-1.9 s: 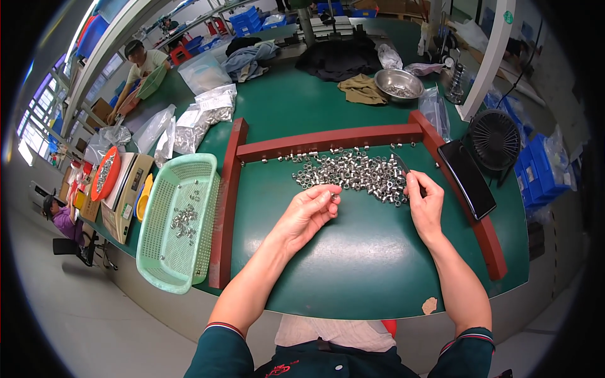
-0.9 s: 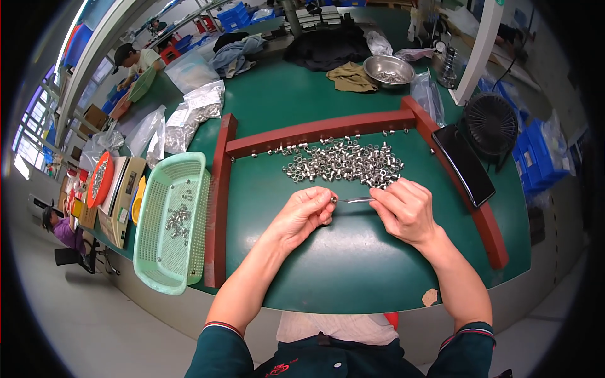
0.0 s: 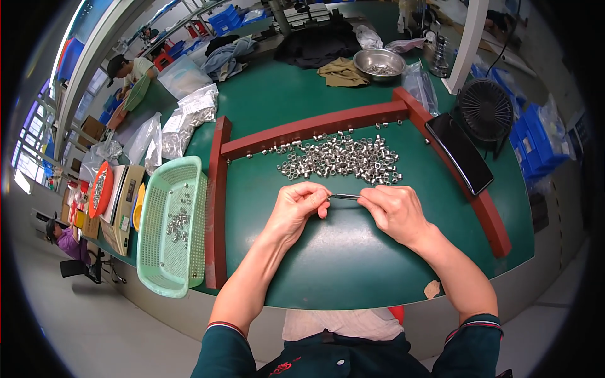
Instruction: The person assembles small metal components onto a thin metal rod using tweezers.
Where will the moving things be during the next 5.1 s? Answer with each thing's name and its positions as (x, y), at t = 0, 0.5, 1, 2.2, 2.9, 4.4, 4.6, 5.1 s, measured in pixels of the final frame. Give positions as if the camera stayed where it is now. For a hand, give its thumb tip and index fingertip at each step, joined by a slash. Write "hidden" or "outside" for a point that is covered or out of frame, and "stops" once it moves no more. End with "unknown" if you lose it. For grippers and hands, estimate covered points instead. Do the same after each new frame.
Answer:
slim metal tweezers: (354, 198) (352, 201) (352, 195) (343, 207) (362, 225) (353, 195) (352, 198) (353, 192)
left hand: (325, 192)/(329, 195) (323, 187)/(328, 189) (322, 187)/(328, 190) (320, 185)/(324, 183) (324, 188)/(323, 185) (324, 192)/(328, 195) stops
right hand: (361, 202)/(368, 201) (358, 208)/(361, 208) (360, 201)/(367, 198) (349, 209)/(349, 223) (354, 208)/(343, 227) (362, 200)/(368, 197) (363, 202)/(367, 201) (362, 196)/(373, 196)

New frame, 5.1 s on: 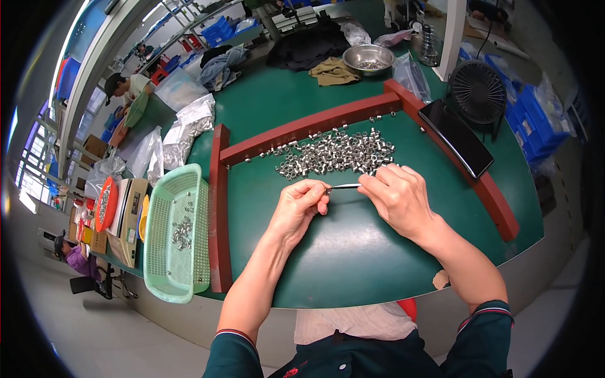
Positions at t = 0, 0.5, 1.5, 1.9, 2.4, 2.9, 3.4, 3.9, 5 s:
slim metal tweezers: (352, 186) (350, 189) (353, 186) (350, 190) (349, 187) (351, 189) (357, 176) (351, 189) (368, 162)
left hand: (322, 185)/(328, 187) (319, 183)/(326, 186) (317, 181)/(320, 173) (321, 183)/(321, 174) (320, 184)/(325, 180) (322, 184)/(324, 178) (317, 180)/(323, 178) (314, 176)/(324, 183) (320, 179)/(326, 188)
right hand: (362, 189)/(372, 188) (358, 194)/(367, 192) (361, 192)/(362, 183) (359, 196)/(357, 186) (362, 195)/(360, 180) (364, 193)/(361, 183) (366, 186)/(365, 174) (361, 193)/(361, 184) (378, 168)/(379, 163)

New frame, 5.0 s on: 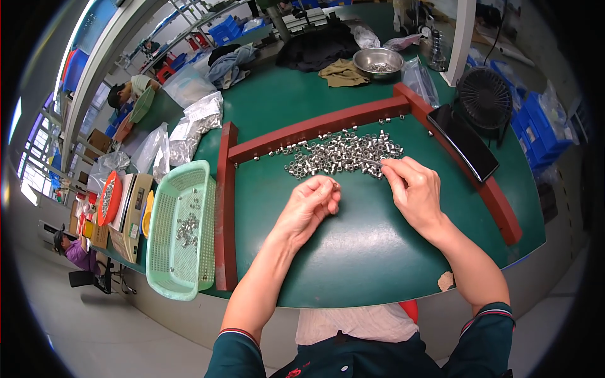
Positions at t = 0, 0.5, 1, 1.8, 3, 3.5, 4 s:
left hand: (329, 179)/(334, 188) (278, 166)/(272, 166) (278, 164)/(276, 163) (322, 180)/(328, 176) (318, 178)/(326, 179) (317, 177)/(327, 177) (322, 177)/(335, 173)

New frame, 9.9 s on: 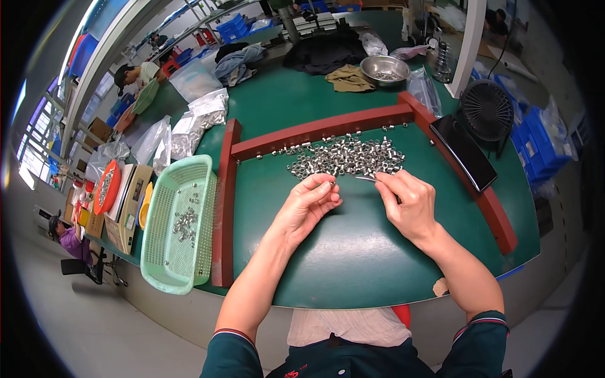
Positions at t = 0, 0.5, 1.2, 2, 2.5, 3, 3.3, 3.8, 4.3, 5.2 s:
slim metal tweezers: (372, 179) (367, 185) (373, 176) (372, 176) (375, 173) (377, 170) (378, 168) (392, 164) stops
small metal ring: (333, 183) (335, 187) (339, 188) (339, 187) (336, 186) (338, 189) (345, 195) (323, 185) stops
left hand: (328, 183)/(331, 179) (329, 185)/(329, 182) (334, 186)/(334, 184) (336, 187)/(339, 185) (339, 192)/(338, 180) (341, 194)/(339, 184) (346, 201)/(351, 187) (324, 189)/(307, 166) (322, 187)/(301, 159) (324, 186)/(304, 157)

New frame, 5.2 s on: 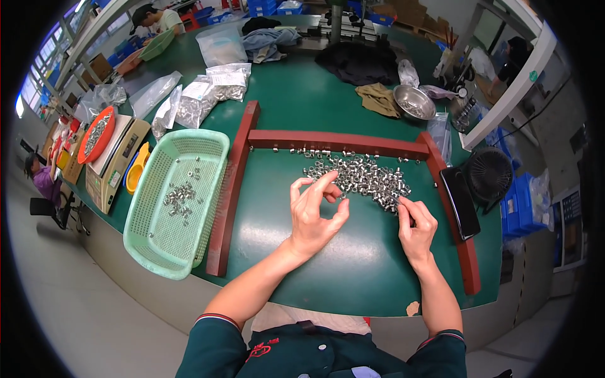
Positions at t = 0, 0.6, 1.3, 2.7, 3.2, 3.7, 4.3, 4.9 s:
slim metal tweezers: (402, 193) (404, 192) (395, 194) (388, 200) (387, 200) (379, 208) (369, 219) (368, 222)
small metal ring: hidden hidden hidden (332, 192) (335, 192) (337, 196) (344, 213) (345, 220)
left hand: (339, 200)/(334, 171) (268, 160)/(260, 155) (353, 192)/(352, 183) (326, 189)/(332, 187) (330, 188)/(336, 186) (332, 192)/(339, 192) (340, 206)/(344, 209) (343, 216)/(345, 215)

